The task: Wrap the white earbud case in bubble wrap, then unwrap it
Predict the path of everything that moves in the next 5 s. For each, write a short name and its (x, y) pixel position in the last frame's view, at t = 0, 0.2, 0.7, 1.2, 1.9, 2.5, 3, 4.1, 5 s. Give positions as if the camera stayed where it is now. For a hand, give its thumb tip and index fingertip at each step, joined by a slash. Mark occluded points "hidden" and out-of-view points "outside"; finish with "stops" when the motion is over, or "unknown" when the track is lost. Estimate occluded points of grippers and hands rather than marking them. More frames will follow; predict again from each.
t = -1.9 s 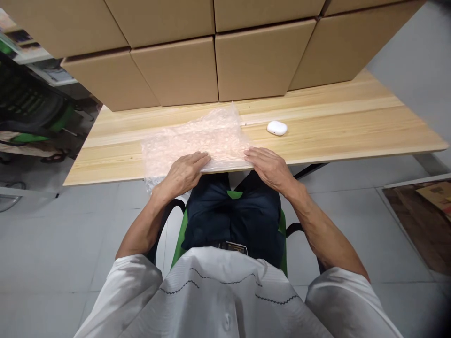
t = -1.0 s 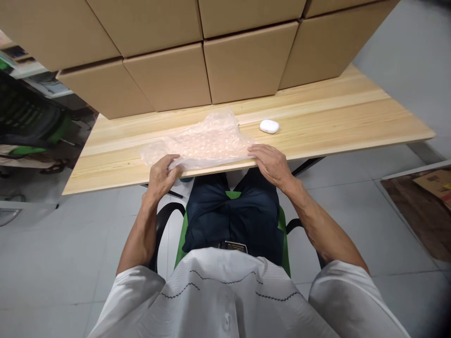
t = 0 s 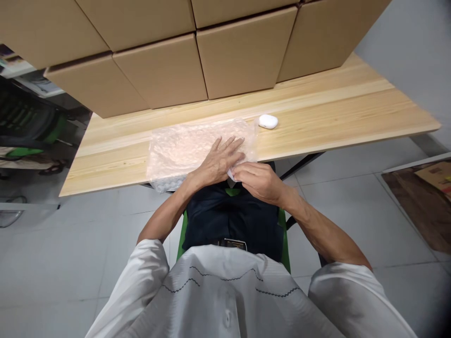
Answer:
pink bubble wrap sheet: (201, 152) (199, 152) (213, 140) (212, 140) (216, 138) (223, 131) (223, 129) (217, 134) (214, 135)
left hand: (234, 170)/(243, 160) (229, 168)/(238, 155) (187, 172)/(199, 164) (188, 177)/(193, 158) (177, 171)/(179, 165) (179, 131)/(179, 135) (175, 137)/(171, 143) (212, 148)/(208, 127) (235, 169)/(238, 147)
right hand: (241, 176)/(233, 185) (246, 173)/(239, 183) (266, 156)/(253, 154) (256, 156)/(251, 155) (264, 149)/(260, 153) (269, 142)/(269, 148) (270, 142)/(266, 140) (267, 146)/(267, 149) (249, 160)/(244, 150)

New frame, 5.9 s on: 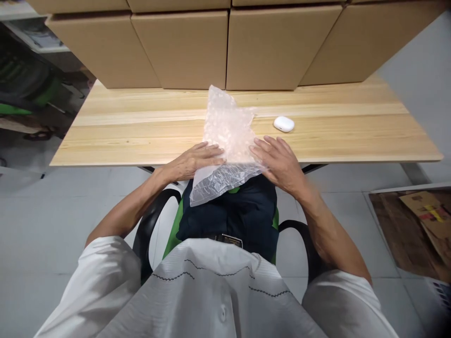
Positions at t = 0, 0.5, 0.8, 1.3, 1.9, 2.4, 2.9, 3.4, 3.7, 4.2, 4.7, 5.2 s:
pink bubble wrap sheet: (227, 147) (226, 143) (214, 132) (217, 133) (218, 133) (219, 125) (219, 124) (220, 123) (216, 123) stops
left hand: (210, 173)/(224, 162) (198, 145)/(214, 140) (174, 113)/(186, 110) (185, 136)/(193, 125) (195, 147)/(202, 144) (182, 139)/(191, 144) (183, 141)/(178, 146) (182, 142)/(193, 136) (185, 142)/(195, 135) (189, 139)/(196, 128) (185, 138)/(189, 139) (186, 132)/(184, 139)
right hand: (262, 166)/(247, 151) (243, 164)/(236, 163) (221, 158)/(219, 159) (214, 165)/(210, 160) (228, 156)/(214, 140) (219, 138)/(228, 146) (223, 129)/(225, 135) (226, 130)/(227, 129) (210, 123)/(213, 108) (211, 125)/(205, 121) (216, 124)/(216, 130) (212, 116)/(215, 119)

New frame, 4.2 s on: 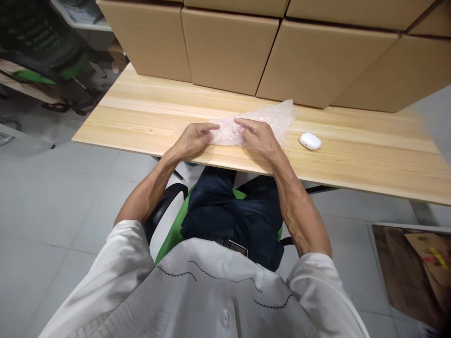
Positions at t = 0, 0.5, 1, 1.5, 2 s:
left hand: (212, 137)/(220, 128) (207, 135)/(210, 137) (209, 129)/(205, 136) (207, 129)/(204, 133) (223, 125)/(223, 127)
right hand: (237, 128)/(230, 122) (242, 127)/(240, 133) (237, 118)/(238, 121) (235, 109)/(239, 116) (232, 108)/(234, 116)

